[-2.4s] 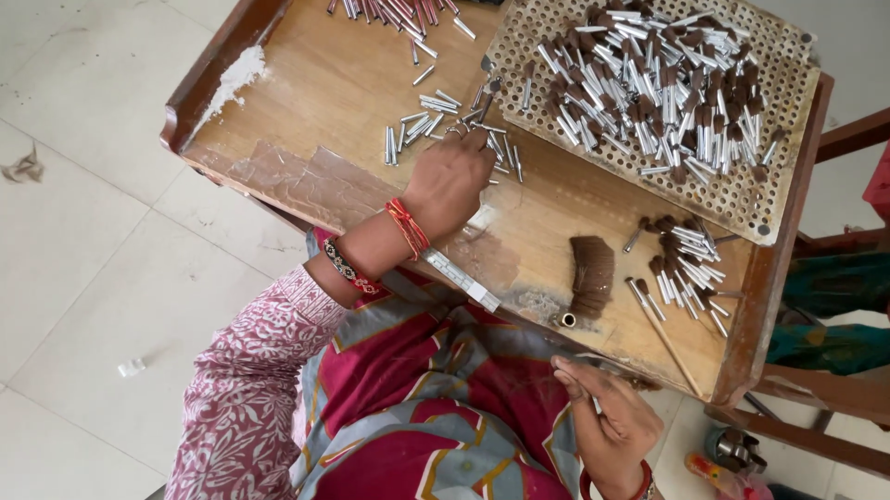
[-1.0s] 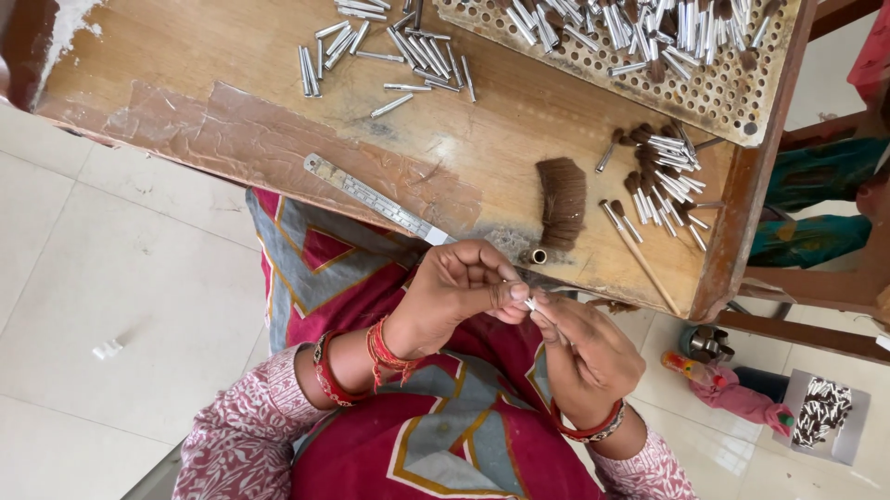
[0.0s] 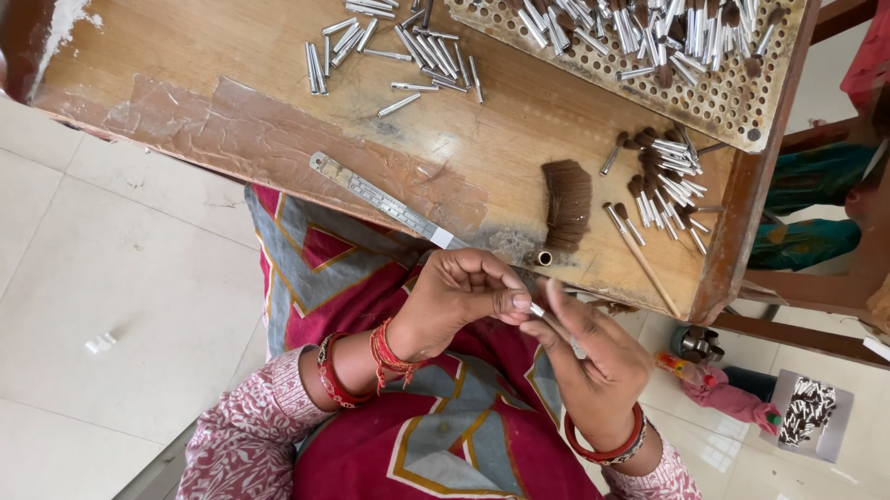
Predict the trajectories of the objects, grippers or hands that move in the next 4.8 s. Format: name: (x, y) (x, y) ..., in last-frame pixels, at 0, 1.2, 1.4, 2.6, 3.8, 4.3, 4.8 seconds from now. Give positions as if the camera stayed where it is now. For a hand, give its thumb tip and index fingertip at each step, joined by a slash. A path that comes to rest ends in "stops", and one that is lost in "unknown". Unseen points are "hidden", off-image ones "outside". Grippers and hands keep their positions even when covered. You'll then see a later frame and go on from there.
silver metal ferrule: (535, 308) (541, 306) (544, 305) (492, 223) (539, 264) (541, 288) (541, 294)
thin wooden stick with metal tip: (642, 261) (642, 261) (642, 261) (602, 297) (652, 254) (653, 267) (653, 267)
left hand: (517, 300)/(517, 289) (518, 302)/(521, 290) (515, 297)/(518, 287) (489, 233)/(488, 222) (529, 278)/(534, 259) (534, 306)/(534, 290) (534, 311)/(537, 294)
right hand: (532, 326)/(554, 283) (543, 338)/(578, 301) (540, 346)/(569, 299) (600, 308)/(602, 285) (637, 255)/(644, 244) (549, 293)/(551, 280) (555, 296)/(558, 289)

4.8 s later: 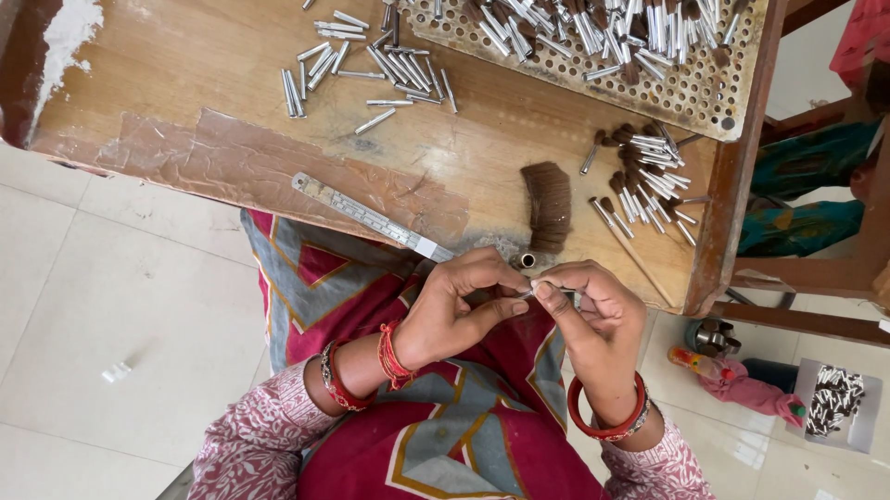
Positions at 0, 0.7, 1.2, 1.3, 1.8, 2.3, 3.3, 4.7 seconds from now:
silver metal ferrule: (528, 292) (512, 287) (474, 268) (472, 266) (466, 264) (506, 271) hidden hidden
small tuft of brown bristles: hidden hidden (463, 260) (461, 259) (456, 257) (493, 260) hidden hidden
left hand: (522, 309)/(524, 291) (465, 326)/(480, 307) (391, 266)/(407, 231) (390, 267)/(408, 232) (390, 269)/(409, 233) (403, 268)/(404, 238) (542, 235)/(560, 188) (561, 226)/(588, 146)
right hand: (543, 293)/(545, 285) (516, 298)/(515, 287) (485, 281)/(481, 262) (482, 280)/(478, 261) (479, 281)/(469, 258) (520, 289)/(520, 269) (587, 283)/(558, 254) (556, 286)/(558, 272)

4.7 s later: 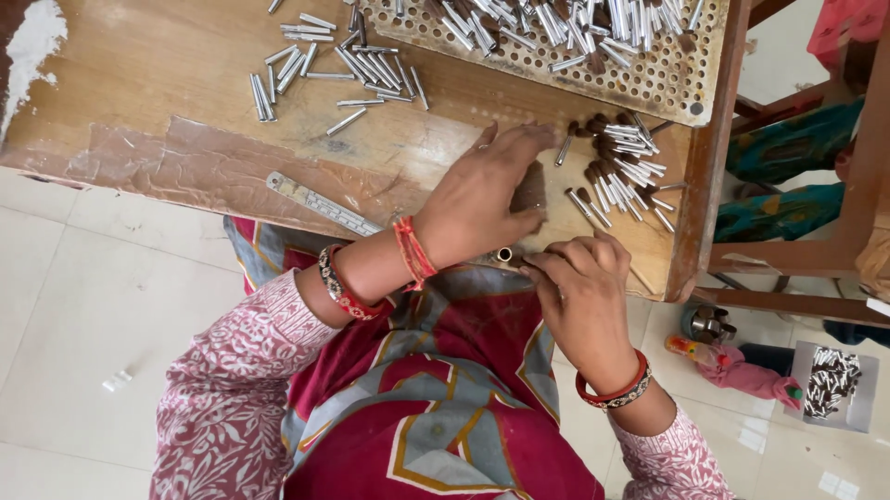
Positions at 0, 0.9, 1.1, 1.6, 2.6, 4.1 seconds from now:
small tuft of brown bristles: (524, 260) (516, 250) (518, 249) hidden hidden (509, 297)
left hand: (532, 215)/(552, 135) (513, 217)/(521, 173) (526, 218)/(541, 163) (521, 228)/(560, 163) (457, 263)/(454, 242) (498, 313)/(499, 315)
right hand: (532, 275)/(533, 261) (525, 264)/(526, 240) (529, 264)/(525, 246) (532, 264)/(530, 252) (522, 281)/(518, 269) (509, 316)/(519, 286)

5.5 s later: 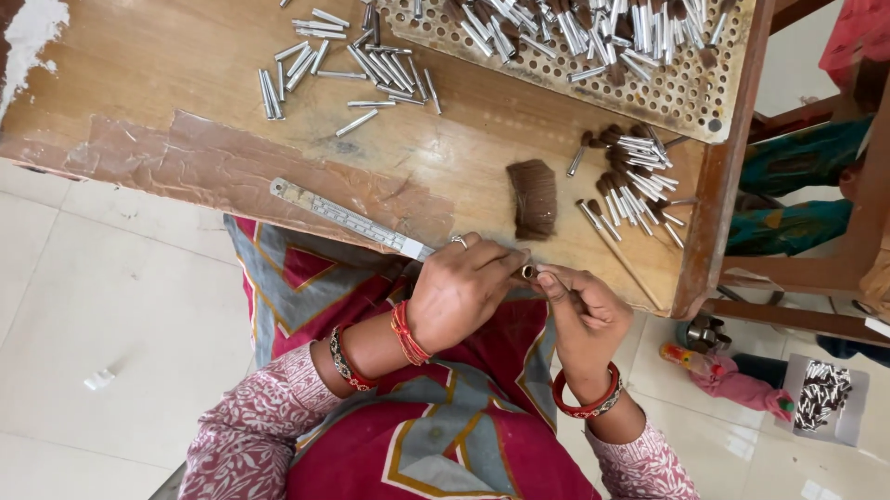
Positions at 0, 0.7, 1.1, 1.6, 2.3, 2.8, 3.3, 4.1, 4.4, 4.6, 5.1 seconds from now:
left hand: (503, 282)/(522, 254) (506, 288)/(519, 263) (508, 300)/(516, 220) (467, 243)/(469, 197) (361, 130)/(361, 126) (418, 192)/(410, 164) (518, 303)/(500, 271) (505, 284)/(503, 267) (504, 283)/(500, 272) (505, 287)/(500, 276) (506, 300)/(508, 289)
right hand: (546, 279)/(545, 269) (521, 299)/(539, 260) (514, 309)/(528, 267) (513, 276)/(522, 264) (506, 280)/(513, 262) (514, 277)/(524, 256) (534, 287)/(535, 261) (522, 284)/(527, 255) (527, 273)/(526, 254) (527, 271)/(525, 256) (550, 287)/(546, 276)

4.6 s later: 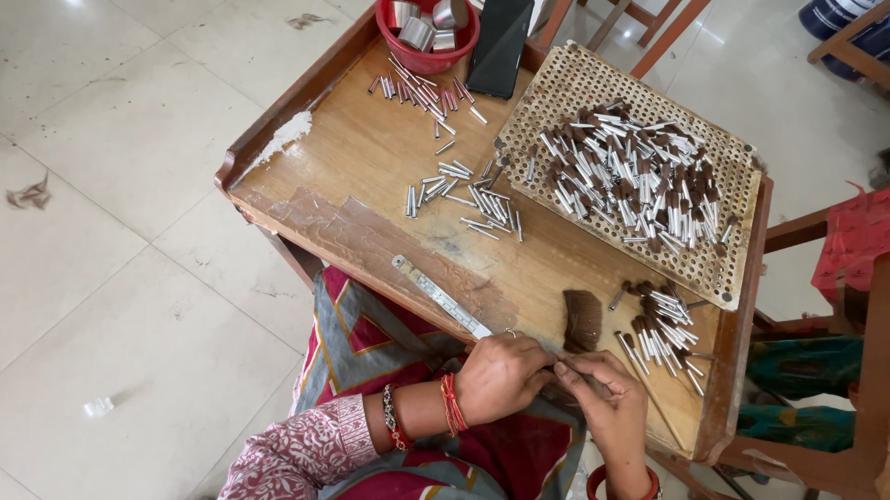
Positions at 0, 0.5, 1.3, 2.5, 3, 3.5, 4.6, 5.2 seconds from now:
small tuft of brown bristles: hidden (567, 376) (559, 387) (578, 406) (568, 406) (557, 394) (550, 398) (555, 402)
left hand: (546, 379)/(543, 368) (548, 387)/(547, 381) (536, 383)/(541, 389) (531, 411)/(557, 375) outside (535, 373)/(539, 365) (532, 380)/(532, 376) (532, 387)/(535, 381)
right hand: (563, 373)/(562, 360) (585, 385)/(583, 374) (590, 402)/(586, 392) (571, 423)/(577, 406) (568, 421)/(570, 408) (572, 403)/(575, 393) (554, 401)/(560, 388) (553, 407)/(561, 381)

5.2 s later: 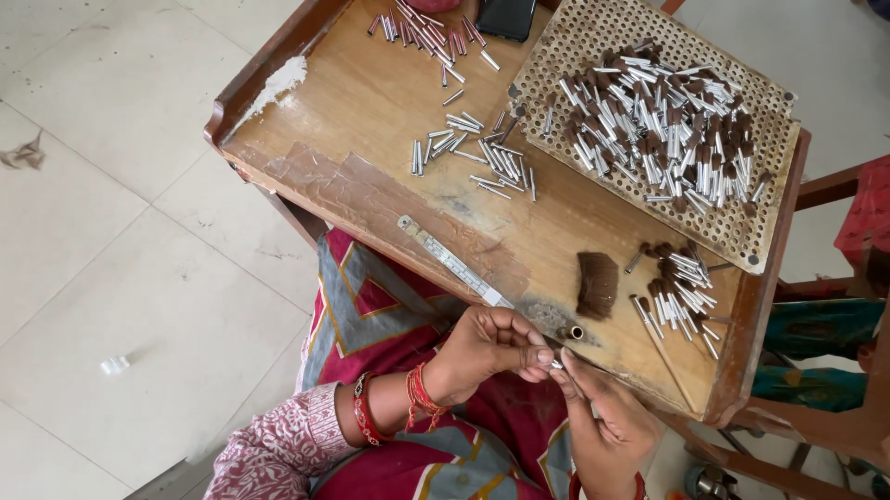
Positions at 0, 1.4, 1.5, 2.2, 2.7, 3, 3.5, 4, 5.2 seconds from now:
silver metal ferrule: (555, 364) (555, 355) (555, 353) (554, 352) (536, 283) (544, 289) (552, 302) (565, 335) (562, 353)
thin wooden stick with metal tip: (663, 354) (663, 354) (663, 354) (663, 354) (615, 362) (589, 365) (589, 369) (630, 361) (666, 342)
small tuft of brown bristles: (563, 369) (567, 361) (567, 361) (578, 369) hidden hidden hidden hidden (568, 347)
left hand: (540, 353)/(543, 346) (537, 348)/(538, 340) (535, 348)/(537, 338) (550, 360)/(554, 347) (536, 293)/(534, 284) (542, 299)/(541, 289) (552, 315)/(552, 307) (557, 346)/(561, 332) (555, 370)/(548, 344)
right hand: (560, 375)/(571, 350) (540, 389)/(568, 352) (548, 392)/(585, 353) (573, 369)/(593, 351) (618, 371)/(623, 348) (590, 377)/(589, 352) (585, 376)/(587, 351) (619, 345)/(625, 333) (561, 367)/(570, 355)

